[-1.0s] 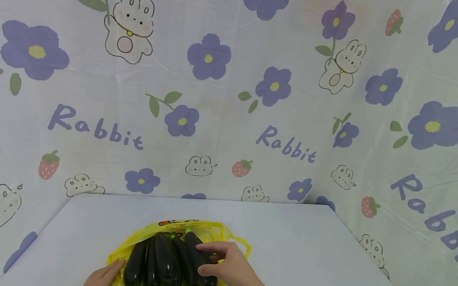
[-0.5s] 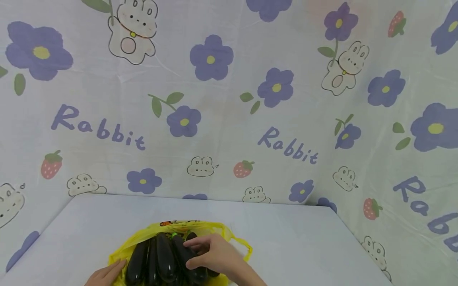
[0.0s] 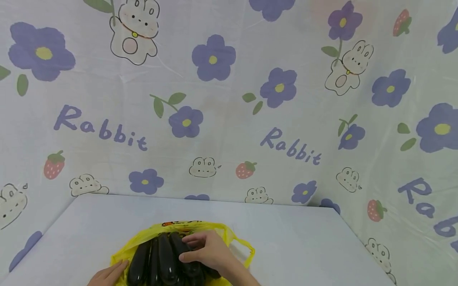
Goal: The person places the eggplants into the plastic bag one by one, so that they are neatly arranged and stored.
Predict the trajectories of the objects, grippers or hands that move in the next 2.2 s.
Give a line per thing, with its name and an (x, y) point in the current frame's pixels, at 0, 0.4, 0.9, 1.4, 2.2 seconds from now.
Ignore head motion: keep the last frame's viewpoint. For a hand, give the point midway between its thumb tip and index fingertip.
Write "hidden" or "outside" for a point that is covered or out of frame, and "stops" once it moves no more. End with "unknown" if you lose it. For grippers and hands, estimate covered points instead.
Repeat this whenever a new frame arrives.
left hand: (144, 263) (145, 263) (146, 262) (144, 263) (141, 244)
right hand: (190, 239) (189, 235) (208, 237) (246, 244) (280, 239)

